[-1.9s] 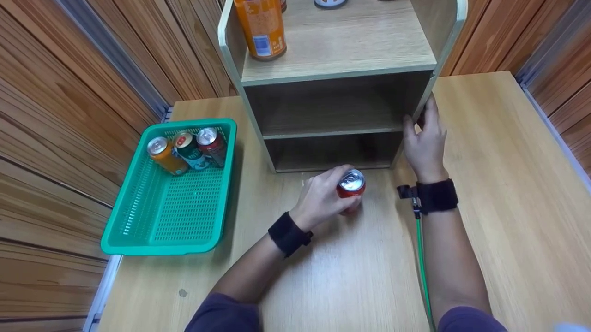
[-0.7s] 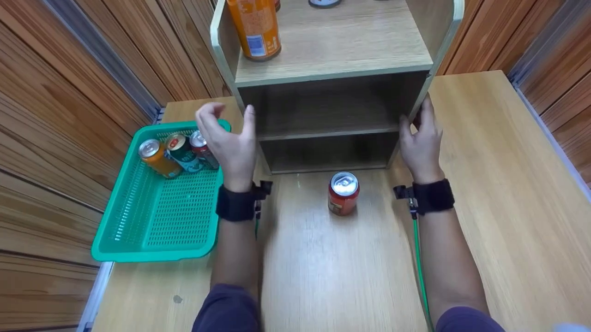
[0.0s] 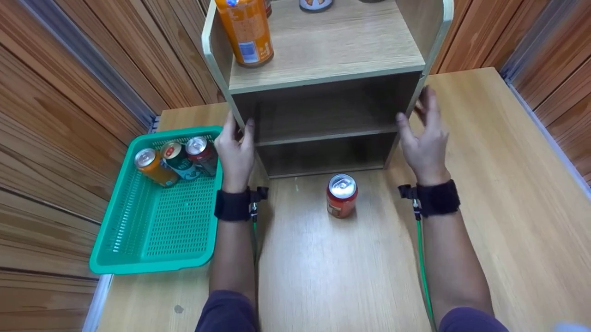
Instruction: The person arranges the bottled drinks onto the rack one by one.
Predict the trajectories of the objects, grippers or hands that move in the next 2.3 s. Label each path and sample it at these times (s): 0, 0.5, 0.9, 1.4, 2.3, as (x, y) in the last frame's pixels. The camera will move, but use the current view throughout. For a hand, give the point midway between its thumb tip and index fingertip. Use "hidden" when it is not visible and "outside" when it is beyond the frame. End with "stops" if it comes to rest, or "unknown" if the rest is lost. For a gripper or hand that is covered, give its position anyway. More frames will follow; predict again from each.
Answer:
right hand: (416, 104) (367, 171) (347, 187) (342, 192) unknown

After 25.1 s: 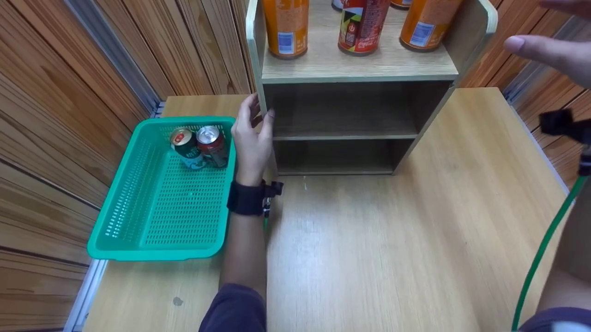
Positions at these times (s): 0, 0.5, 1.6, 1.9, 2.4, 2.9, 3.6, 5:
left hand: (271, 102) (271, 103) (269, 103) (271, 103) (264, 100) (202, 94) (191, 121) (194, 136)
right hand: (536, 16) (526, 57) (444, 108) (432, 107) (426, 107) (428, 106) stops

